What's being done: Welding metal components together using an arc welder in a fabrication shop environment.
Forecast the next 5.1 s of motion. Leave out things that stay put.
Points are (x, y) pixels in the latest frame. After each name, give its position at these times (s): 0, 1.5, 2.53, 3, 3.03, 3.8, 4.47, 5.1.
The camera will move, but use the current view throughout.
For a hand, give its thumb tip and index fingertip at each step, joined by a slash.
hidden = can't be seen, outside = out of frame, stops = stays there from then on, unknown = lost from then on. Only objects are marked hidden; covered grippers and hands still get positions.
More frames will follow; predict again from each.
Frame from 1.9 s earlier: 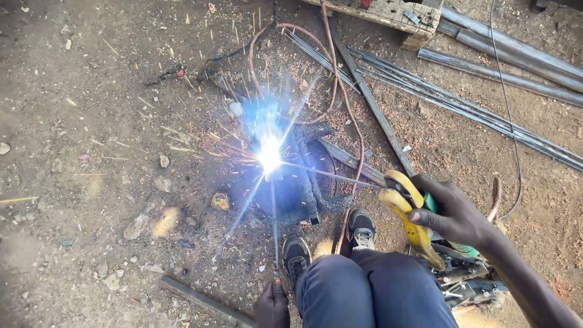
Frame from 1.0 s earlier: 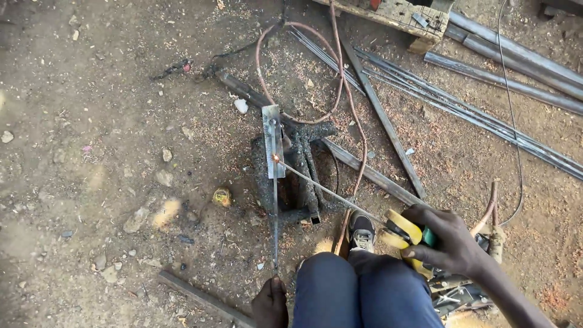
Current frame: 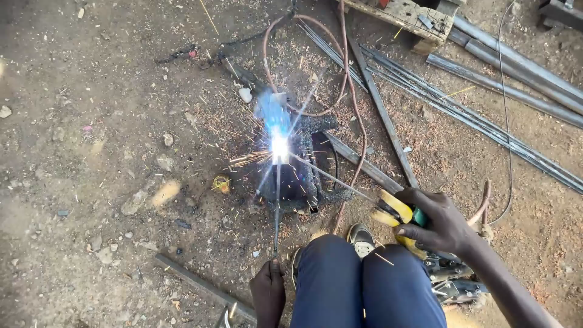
yellow and green electrode holder: (412, 215) (406, 221) (401, 218) (399, 215) (399, 216) (433, 215) (331, 266) (291, 252)
long thin metal rod: (277, 223) (277, 226) (276, 224) (276, 224) (276, 224) (222, 220) (207, 222) (196, 175)
left hand: (273, 264)/(284, 279) (273, 264)/(281, 281) (272, 264)/(283, 280) (273, 266)/(284, 280) (272, 267)/(284, 280) (220, 278)/(233, 301) (211, 176)/(221, 189) (189, 138)/(210, 148)
right hand: (398, 234)/(391, 205) (391, 240)/(386, 207) (387, 236)/(381, 204) (387, 232)/(380, 202) (387, 232)/(381, 200) (409, 233)/(415, 193) (304, 265)/(304, 227) (270, 248)/(271, 212)

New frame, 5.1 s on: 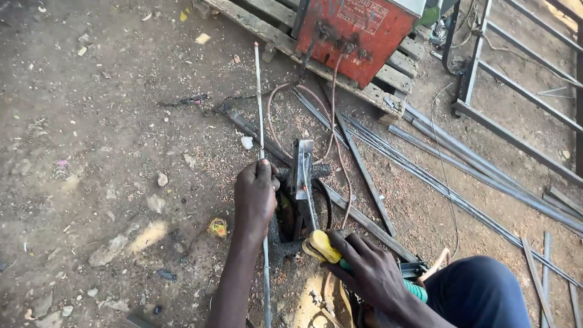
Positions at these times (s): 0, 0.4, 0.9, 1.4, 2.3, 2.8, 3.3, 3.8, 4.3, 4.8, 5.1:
yellow and green electrode holder: (351, 265) (346, 266) (346, 265) (356, 250) (345, 228) (347, 237) (349, 236) (363, 267) (333, 262) (334, 259) (334, 257)
long thin metal rod: (264, 196) (262, 196) (260, 193) (258, 191) (260, 189) (266, 189) (269, 188) (267, 186) (269, 186) (269, 190) (271, 185)
left hand: (264, 162)/(279, 172) (260, 161)/(276, 173) (258, 158)/(275, 171) (257, 158)/(273, 168) (260, 149)/(278, 162) (261, 147)/(279, 157) (264, 143)/(281, 152) (263, 140)/(279, 149) (264, 139)/(280, 150) (265, 140)/(277, 157) (266, 138)/(282, 151)
right hand: (326, 265)/(330, 230) (322, 266)/(327, 232) (322, 265)/(327, 229) (336, 252)/(344, 219) (329, 212)/(337, 200) (329, 228)/(336, 210) (334, 227)/(341, 207) (350, 264)/(360, 225) (318, 265)/(325, 229) (319, 261)/(328, 229) (319, 259)/(327, 228)

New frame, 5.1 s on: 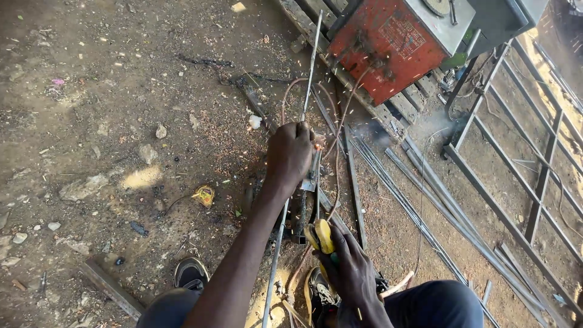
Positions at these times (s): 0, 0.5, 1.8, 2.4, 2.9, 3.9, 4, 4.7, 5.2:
yellow and green electrode holder: (332, 255) (331, 254) (332, 246) (332, 247) (331, 249) (336, 289) (340, 297) (331, 288) (330, 287)
right hand: (316, 254)/(331, 226) (314, 252)/(333, 225) (316, 245)/(333, 215) (317, 245)/(333, 217) (316, 247)/(331, 217) (316, 285)/(330, 251) (319, 295)/(332, 261) (310, 286)/(326, 253) (311, 285)/(325, 253)

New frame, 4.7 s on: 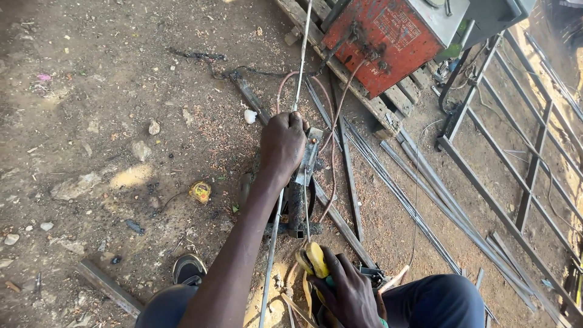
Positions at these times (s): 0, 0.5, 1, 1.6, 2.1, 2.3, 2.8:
yellow and green electrode holder: (330, 281) (329, 280) (329, 285) (327, 282) (328, 281) (351, 271) (394, 222)
long thin metal rod: (285, 164) (286, 165) (285, 165) (284, 164) (285, 165) (284, 165) (296, 138)
left hand: (296, 115)/(307, 127) (296, 114)/(306, 127) (297, 114)/(308, 129) (296, 112)/(308, 129) (296, 113)/(308, 129) (295, 114)/(306, 128) (308, 124)/(312, 139)
right hand: (310, 278)/(324, 246) (310, 278)/(324, 246) (310, 283)/(324, 247) (309, 280)/(323, 246) (310, 280)/(324, 247) (336, 266)/(353, 236) (370, 210)/(373, 198)

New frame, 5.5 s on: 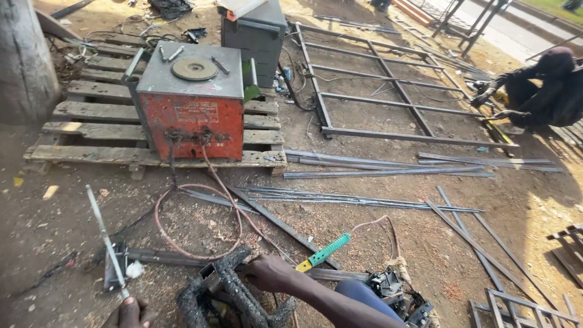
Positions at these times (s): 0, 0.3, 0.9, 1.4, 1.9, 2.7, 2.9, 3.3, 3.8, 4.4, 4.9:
long thin metal rod: hidden outside (108, 325) hidden hidden (146, 291) (120, 306) (111, 304) (137, 327) (133, 322) (138, 314)
metal latch bracket: hidden hidden hidden hidden (410, 321) (305, 225) (225, 272) (208, 274) (203, 278) (193, 273) (192, 279)
right hand: (247, 270)/(242, 276) (255, 290)/(253, 287) (253, 292)/(253, 284) (369, 257)/(369, 253) (386, 321)/(398, 321) (316, 225)/(311, 226) (235, 256)/(228, 258) (215, 295)/(212, 266) (194, 297)/(199, 271) (196, 285)/(193, 261) (197, 280)/(198, 263)

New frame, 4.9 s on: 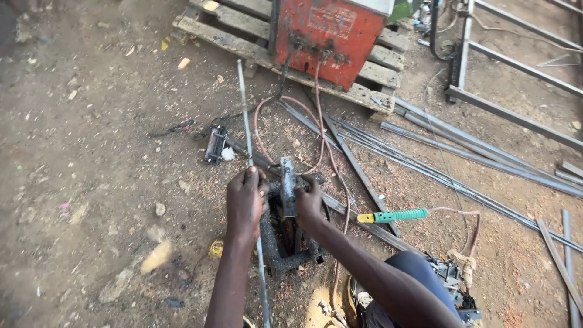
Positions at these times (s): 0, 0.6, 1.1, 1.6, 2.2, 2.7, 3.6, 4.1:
long thin metal rod: (254, 196) (260, 191) (258, 195) (308, 237) outside hidden hidden hidden
left hand: (252, 167)/(267, 178) (256, 167)/(271, 178) (256, 171)/(269, 180) (308, 200)/(317, 209) outside unknown
right hand: (293, 189)/(297, 176) (295, 189)/(298, 178) (304, 189)/(313, 186) (295, 307)/(296, 316) unknown

